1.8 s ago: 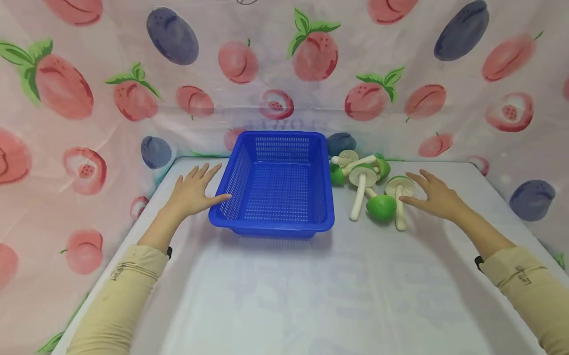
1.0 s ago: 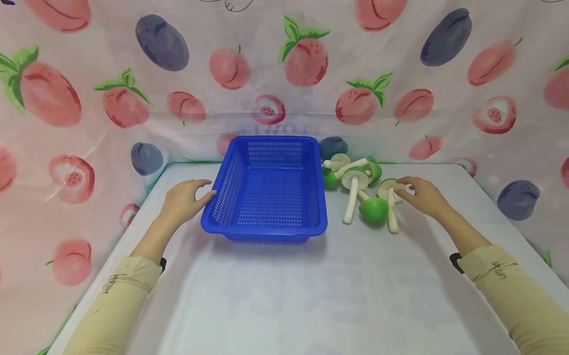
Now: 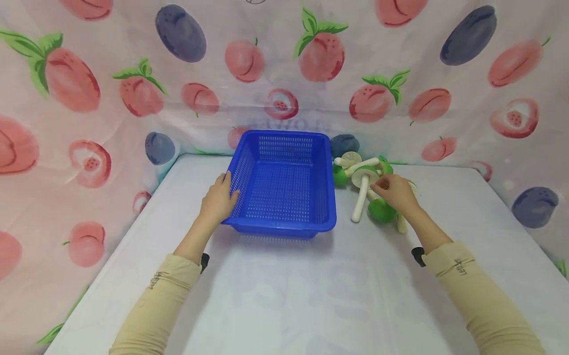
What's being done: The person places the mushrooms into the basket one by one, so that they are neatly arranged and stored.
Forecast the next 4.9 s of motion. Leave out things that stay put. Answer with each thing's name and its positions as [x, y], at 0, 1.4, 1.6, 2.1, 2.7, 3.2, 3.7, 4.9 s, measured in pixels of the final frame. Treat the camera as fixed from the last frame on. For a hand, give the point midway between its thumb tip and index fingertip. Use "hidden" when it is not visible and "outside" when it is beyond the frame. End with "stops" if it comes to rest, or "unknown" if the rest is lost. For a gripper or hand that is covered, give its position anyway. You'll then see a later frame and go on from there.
green-capped toy mushroom: [364, 188] [365, 189] [365, 189] [366, 186] [362, 169] [349, 153] [329, 136] [279, 136]
right hand: [375, 186] [369, 195] [368, 194] [368, 190] [363, 170] [350, 156] [333, 141] [284, 139]

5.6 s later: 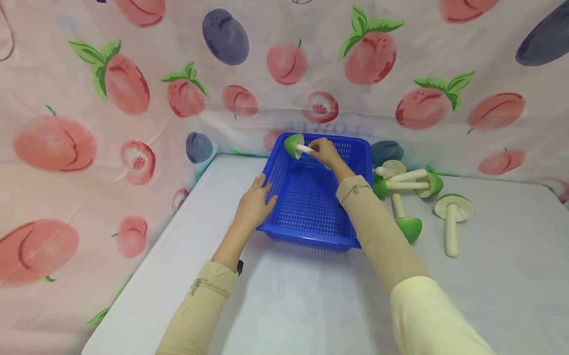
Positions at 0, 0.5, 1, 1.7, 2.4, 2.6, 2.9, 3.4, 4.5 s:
green-capped toy mushroom: [304, 149] [305, 163] stops
right hand: [307, 151] [309, 164] [311, 170] [314, 164] [294, 145] [294, 141] [300, 129] [330, 127] [403, 156]

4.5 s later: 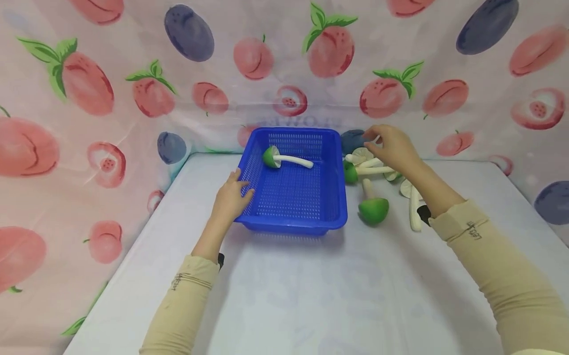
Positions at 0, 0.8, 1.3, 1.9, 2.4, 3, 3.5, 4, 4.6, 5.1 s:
green-capped toy mushroom: [414, 199] [414, 199] [414, 199] [414, 199] [414, 197] [419, 191] [414, 179] [414, 172] [412, 167] [410, 164]
right hand: [366, 143] [409, 168] [415, 170] [411, 170] [409, 177] [413, 174] [409, 164] stops

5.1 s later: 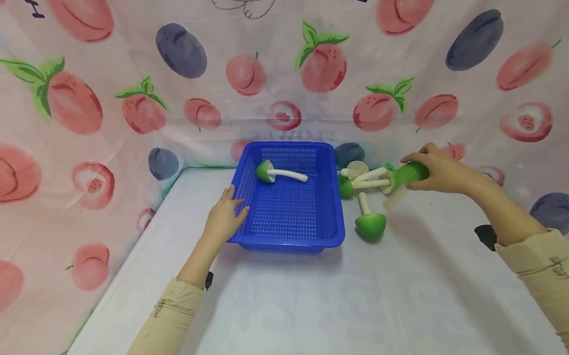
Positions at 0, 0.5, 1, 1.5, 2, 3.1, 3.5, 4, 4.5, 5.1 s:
green-capped toy mushroom: [405, 181] [402, 172] [393, 167] [377, 161] [356, 159] [306, 171] [305, 178] stops
right hand: [404, 176] [402, 171] [393, 168] [377, 162] [358, 161] [310, 173] [307, 178] [305, 181] [305, 181] [307, 175]

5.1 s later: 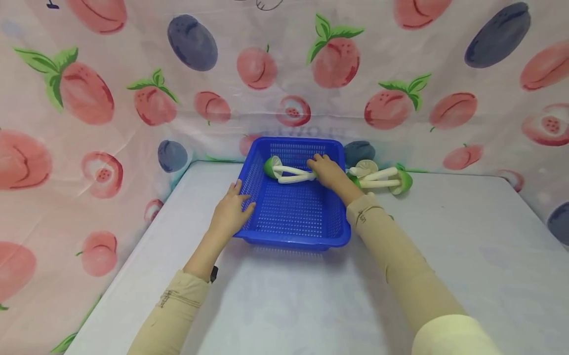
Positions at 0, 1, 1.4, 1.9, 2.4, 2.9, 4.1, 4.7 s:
right hand: [315, 172] [314, 173] [313, 169] [314, 166] [315, 159] [317, 163] [357, 187] [386, 199]

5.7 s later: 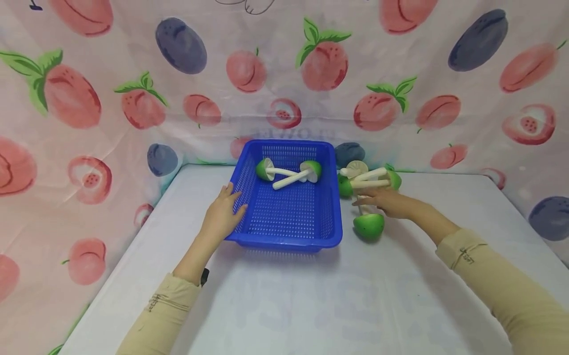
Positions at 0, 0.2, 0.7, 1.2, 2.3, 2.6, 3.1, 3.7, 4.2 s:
green-capped toy mushroom: [367, 219] [367, 219] [369, 220] [368, 214] [364, 192] [356, 184] [349, 178] [333, 164] [310, 152]
right hand: [368, 206] [368, 212] [371, 215] [377, 214] [373, 196] [369, 191] [360, 181] [344, 169] [321, 156]

